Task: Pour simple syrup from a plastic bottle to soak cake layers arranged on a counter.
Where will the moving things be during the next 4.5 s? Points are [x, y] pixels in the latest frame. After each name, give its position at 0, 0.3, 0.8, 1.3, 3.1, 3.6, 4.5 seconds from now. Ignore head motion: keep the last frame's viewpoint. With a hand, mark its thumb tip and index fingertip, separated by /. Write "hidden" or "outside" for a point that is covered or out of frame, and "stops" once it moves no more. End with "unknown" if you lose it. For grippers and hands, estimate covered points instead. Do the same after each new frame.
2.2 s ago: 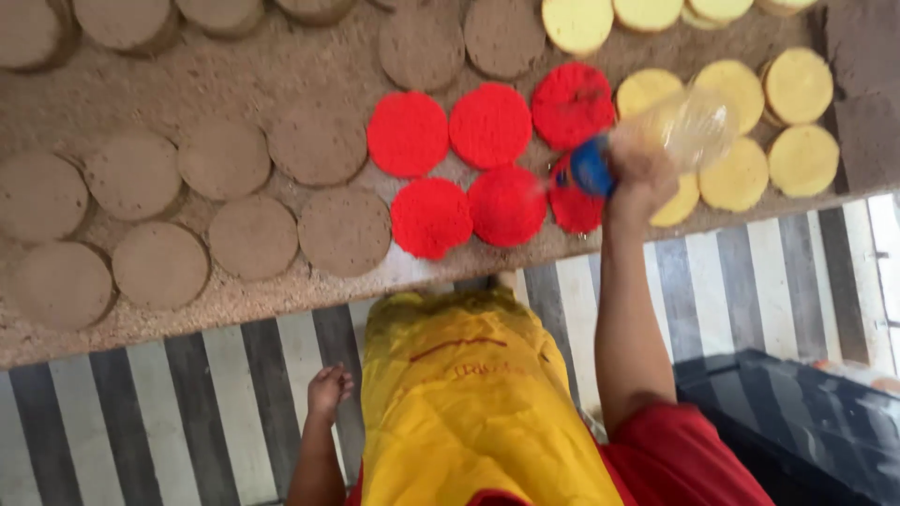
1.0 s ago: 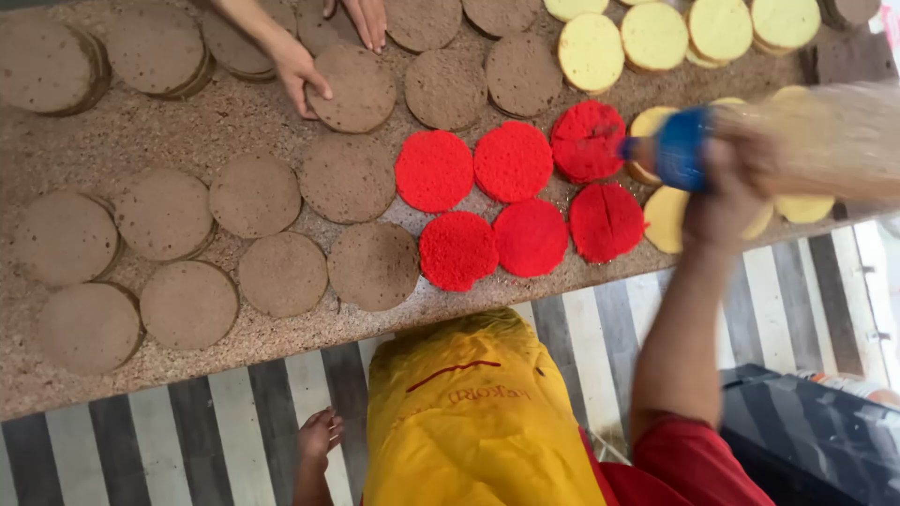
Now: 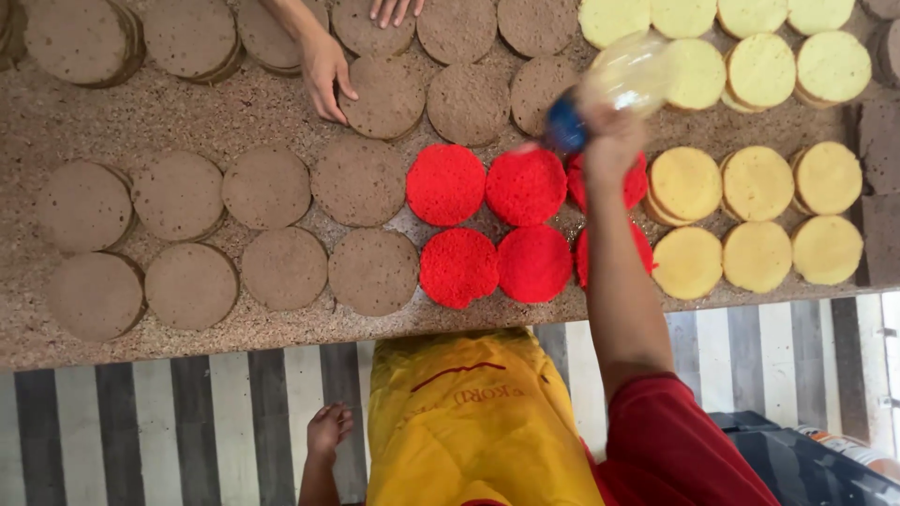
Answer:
clear plastic bottle with blue label: [607, 94] [683, 115] [622, 115] [642, 124] [600, 53] [570, 42] [544, 82]
left hand: [341, 403]/[343, 404] [341, 406]/[345, 407] [348, 375]/[351, 379] [393, 324]/[397, 324] [331, 452]/[339, 456] [326, 411]/[331, 413] [317, 404]/[321, 406]
right hand: [596, 120]/[616, 103] [637, 125]/[652, 111] [621, 122]/[641, 108] [626, 134]/[631, 126] [545, 73]/[560, 55] [526, 61]/[532, 57] [506, 98]/[514, 97]

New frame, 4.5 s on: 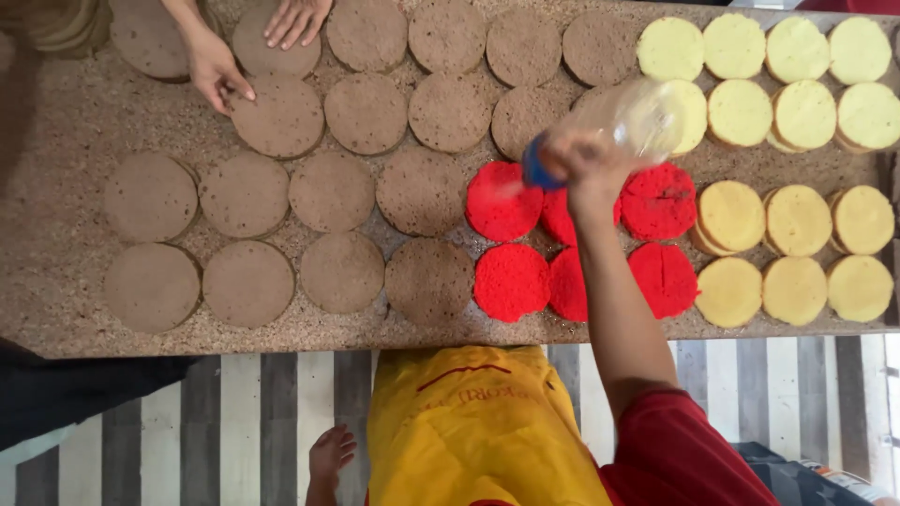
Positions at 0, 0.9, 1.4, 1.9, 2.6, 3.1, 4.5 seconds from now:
clear plastic bottle with blue label: [605, 136] [655, 254] [602, 267] [600, 287] [642, 257] [755, 300] outside
left hand: [342, 423]/[345, 425] [338, 424]/[342, 422] [326, 416]/[331, 413] [322, 418]/[326, 414] [332, 417]/[336, 413] [428, 372]/[430, 364] outside
right hand: [567, 147]/[574, 147] [607, 253]/[619, 247] [577, 270]/[585, 268] [562, 280]/[572, 280] [604, 253]/[614, 258] [737, 279]/[729, 274] outside

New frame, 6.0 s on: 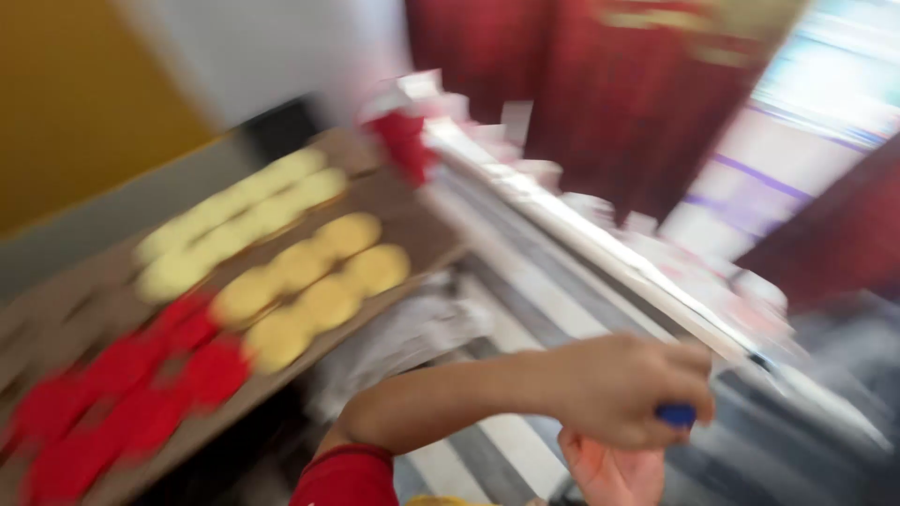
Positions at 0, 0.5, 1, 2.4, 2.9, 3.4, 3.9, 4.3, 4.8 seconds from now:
plastic bottle of amber syrup: [640, 439] [276, 431] outside outside outside outside outside outside outside
left hand: [679, 438]/[689, 422] outside/[164, 492] outside unknown
right hand: [684, 433]/[619, 391] [360, 435]/[332, 440] [121, 459]/[89, 463] outside outside outside outside outside outside

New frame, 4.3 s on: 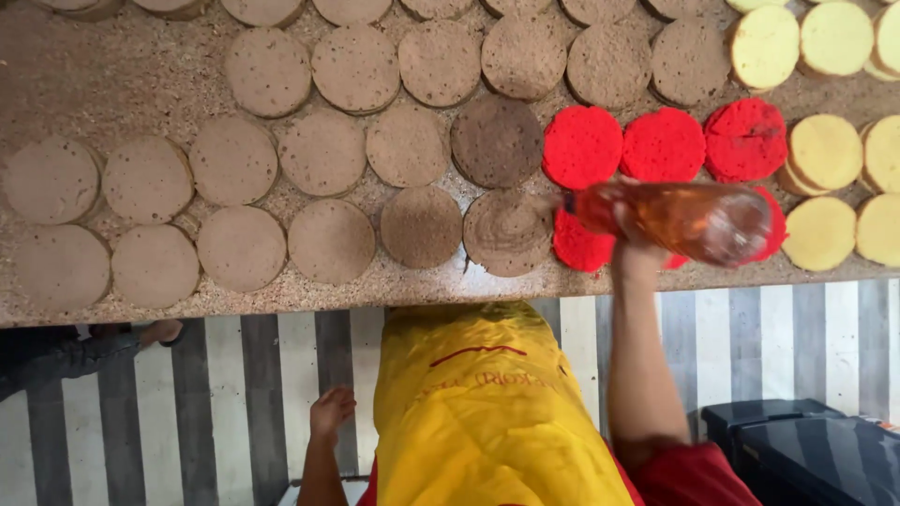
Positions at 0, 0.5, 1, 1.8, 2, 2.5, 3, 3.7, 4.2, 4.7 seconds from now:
plastic bottle of amber syrup: [669, 219] [680, 209] [669, 231] [575, 203] [583, 234] [607, 219] [600, 190] [604, 143] [517, 51] [511, 72]
left hand: [345, 385]/[348, 380] [348, 388]/[350, 387] [339, 386]/[343, 383] [340, 394]/[345, 393] [330, 410]/[335, 407] [317, 424]/[323, 421] [312, 410]/[318, 404] [298, 401]/[304, 394] [344, 420]/[357, 417] [328, 390]/[333, 388]
right hand: [615, 212]/[636, 189] [619, 200]/[639, 184] [630, 218]/[656, 201] [524, 211]/[544, 175] [541, 215]/[547, 192] [573, 204]/[574, 195] [560, 180]/[573, 169] [537, 139]/[568, 99] [487, 54]/[513, 23] [496, 65]/[519, 39]

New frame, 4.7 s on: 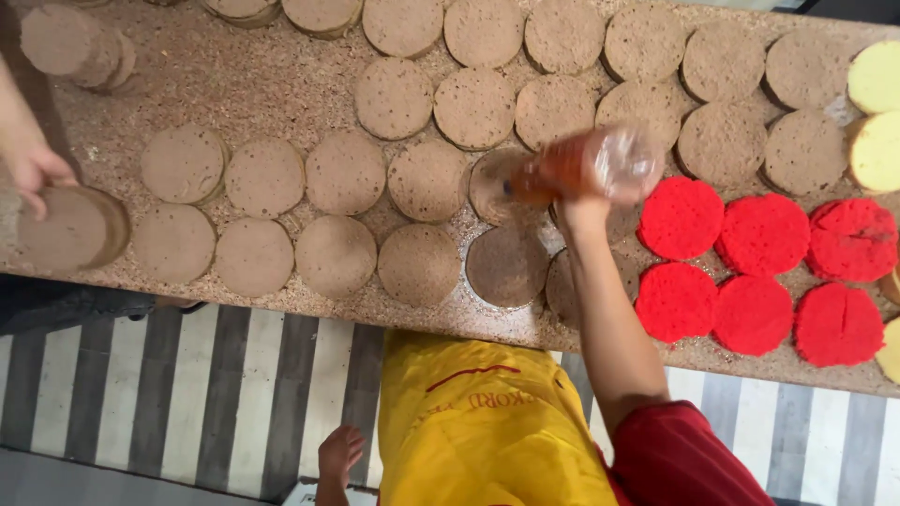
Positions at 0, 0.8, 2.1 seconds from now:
plastic bottle of amber syrup: [586, 167] [704, 216] [550, 189]
left hand: [346, 429]/[350, 426] [327, 432]/[334, 429] [332, 450]/[339, 448]
right hand: [574, 160]/[599, 139] [623, 190]/[646, 166] [551, 119]/[562, 102]

